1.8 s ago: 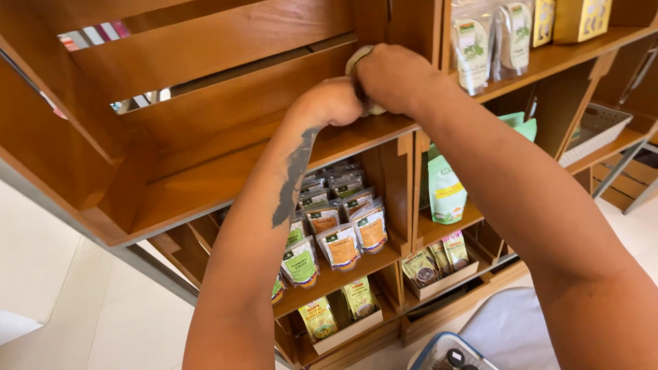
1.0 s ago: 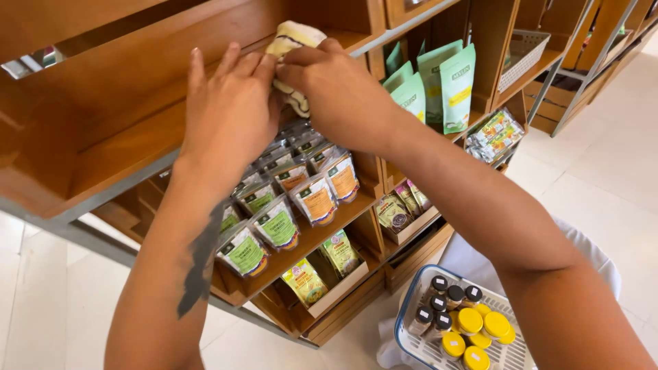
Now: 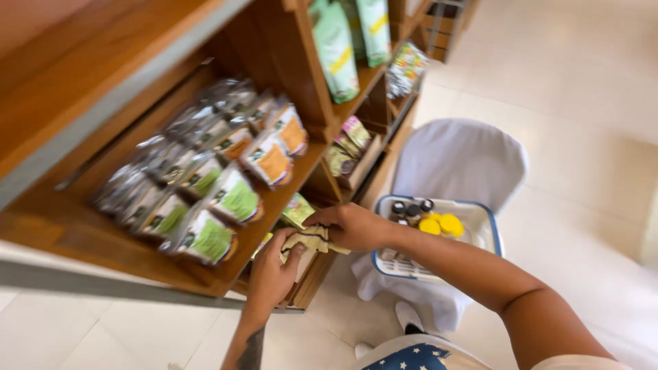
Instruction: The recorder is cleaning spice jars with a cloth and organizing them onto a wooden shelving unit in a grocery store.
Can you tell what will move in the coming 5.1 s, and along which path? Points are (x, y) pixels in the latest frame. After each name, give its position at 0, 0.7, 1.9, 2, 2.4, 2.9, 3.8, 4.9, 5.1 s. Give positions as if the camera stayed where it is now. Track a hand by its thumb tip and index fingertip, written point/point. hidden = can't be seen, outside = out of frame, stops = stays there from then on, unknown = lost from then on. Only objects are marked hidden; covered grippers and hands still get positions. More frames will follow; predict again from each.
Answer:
yellow cloth with dark stripes: (311, 241) (426, 241) (459, 240) (457, 238) (455, 223) (446, 223) (465, 228) (477, 256) (472, 250)
black-lidded jar of fried garlic granules: (389, 253) (389, 253) (389, 253) (389, 253) (389, 253) (389, 253) (389, 253) (389, 253) (385, 234)
left hand: (300, 249)/(294, 233) (411, 238)/(407, 234) (439, 227)/(429, 222) (433, 225)/(424, 222) (431, 201)/(448, 211) (420, 194)/(445, 201) (455, 208)/(468, 217) (408, 250)/(405, 242) (396, 245)/(381, 225)
right hand: (336, 234)/(308, 226) (441, 229)/(436, 222) (472, 231)/(468, 229) (476, 233)/(472, 230) (444, 243)/(443, 220) (452, 230)/(442, 213) (464, 222)/(460, 220) (488, 245)/(482, 251) (481, 238)/(476, 244)

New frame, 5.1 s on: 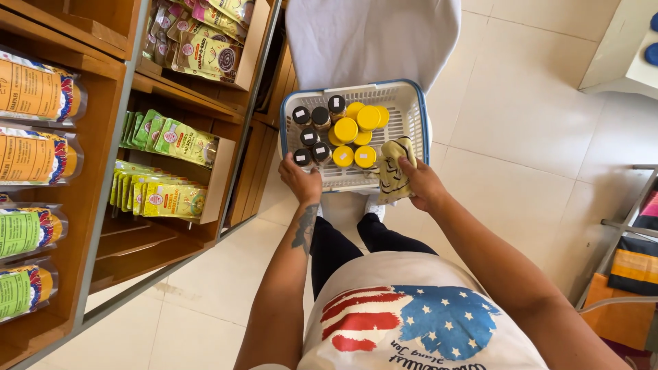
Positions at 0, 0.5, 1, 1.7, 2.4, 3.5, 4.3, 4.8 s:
yellow cloth with dark stripes: (395, 170) (389, 171) (369, 158) (337, 184) (379, 168) (378, 153) (308, 232) (277, 270)
black-lidded jar of fried garlic granules: (302, 158) (299, 167) (284, 174) (271, 169) (300, 196) (368, 258) (286, 279) (243, 332)
left hand: (316, 169)/(292, 152) (312, 170)/(295, 157) (293, 173)/(265, 159) (255, 131)/(250, 108) (254, 140)/(292, 118) (366, 187)/(346, 143) (282, 207)/(253, 146) (233, 245)/(212, 199)
right hand: (404, 155)/(400, 159) (396, 155)/(393, 159) (368, 150)/(366, 158) (341, 206)/(336, 148) (378, 154)/(382, 128) (369, 142)/(362, 132) (315, 242)/(300, 189) (281, 271)/(249, 210)

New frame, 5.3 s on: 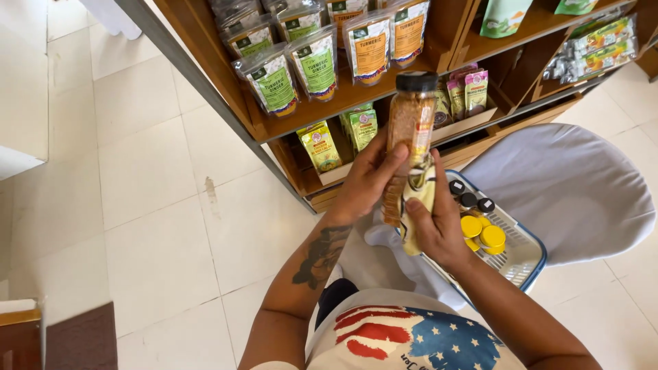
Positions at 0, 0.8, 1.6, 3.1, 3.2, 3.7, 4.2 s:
yellow cloth with dark stripes: (417, 200) (421, 201) (550, 164) (565, 195) (571, 186) (594, 113) outside
black-lidded jar of fried garlic granules: (407, 144) (425, 138) (491, 216) (546, 128) (549, 122) (572, 43) outside
left hand: (406, 150)/(408, 117) (422, 136)/(425, 115) (495, 234)/(508, 201) (552, 144)/(538, 105) (548, 142)/(545, 98) (524, 111)/(518, 47) outside
right hand: (411, 199)/(438, 148) (421, 235)/(414, 209) (545, 160)/(548, 142) (504, 200)/(576, 138) (512, 189)/(581, 132) (525, 124)/(596, 54) outside

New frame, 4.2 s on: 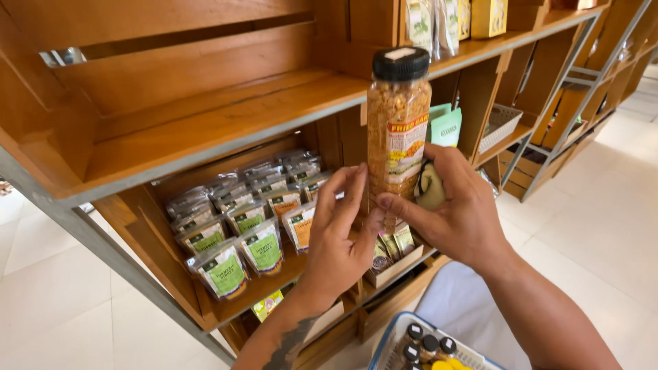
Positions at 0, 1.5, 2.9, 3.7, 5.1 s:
yellow cloth with dark stripes: (430, 187) (334, 89) (420, 231) outside (437, 284)
black-lidded jar of fried garlic granules: (397, 139) (300, 18) hidden hidden hidden
black-lidded jar of fried garlic slices: (410, 354) (410, 354) (410, 354) (417, 359) (424, 274)
left hand: (382, 209)/(364, 161) (302, 107)/(296, 68) (407, 243)/(410, 216) (412, 366)/(421, 350) (433, 271)/(427, 250)
right hand: (376, 201)/(413, 149) (293, 54)/(322, 33) (423, 217)/(413, 216) (461, 349)/(456, 350) (431, 305)/(449, 274)

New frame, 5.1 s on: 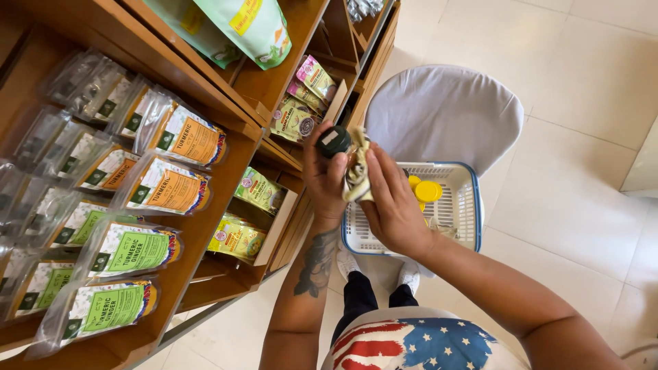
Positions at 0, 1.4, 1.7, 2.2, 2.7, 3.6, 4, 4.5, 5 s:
yellow cloth with dark stripes: (357, 170) (276, 202) (270, 165) (241, 168) (179, 218) (206, 320) (209, 340) outside (159, 364)
black-lidded jar of fried garlic slices: (338, 162) (268, 167) (291, 227) (253, 222) (174, 252) (122, 330) outside outside outside
left hand: (347, 152)/(331, 123) (247, 160)/(275, 140) (290, 214)/(298, 193) (244, 224)/(236, 189) (158, 260)/(152, 225) (138, 335)/(83, 324) outside outside outside
right hand: (360, 194)/(366, 153) (291, 227)/(269, 192) (271, 152)/(267, 170) (233, 120)/(230, 135) (188, 225)/(180, 228) (196, 323)/(162, 291) (210, 345)/(172, 330) outside outside/(72, 345)

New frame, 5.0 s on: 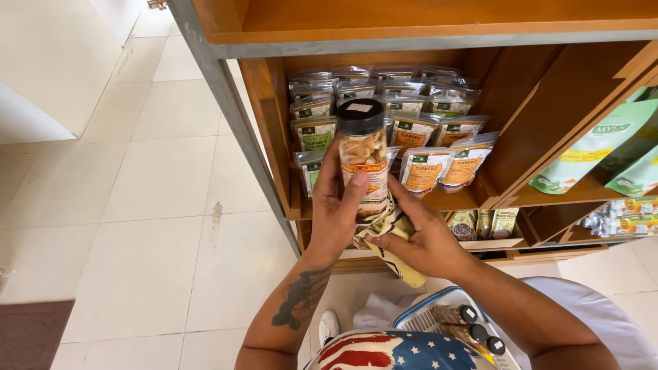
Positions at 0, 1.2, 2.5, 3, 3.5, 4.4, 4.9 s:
yellow cloth with dark stripes: (391, 238) (502, 174) outside outside outside (484, 357) (458, 340)
black-lidded jar of fried garlic slices: (364, 166) (522, 69) outside outside hidden hidden hidden
black-lidded spice jar: hidden hidden hidden hidden hidden (446, 342) (433, 332)
left hand: (368, 176)/(348, 130) (492, 155)/(463, 50) outside outside (607, 82)/outside (437, 319)/(444, 307) (430, 321)/(436, 307)
right hand: (372, 242)/(386, 179) (461, 193)/(522, 105) outside outside outside (465, 326)/(470, 315) (453, 338)/(455, 325)

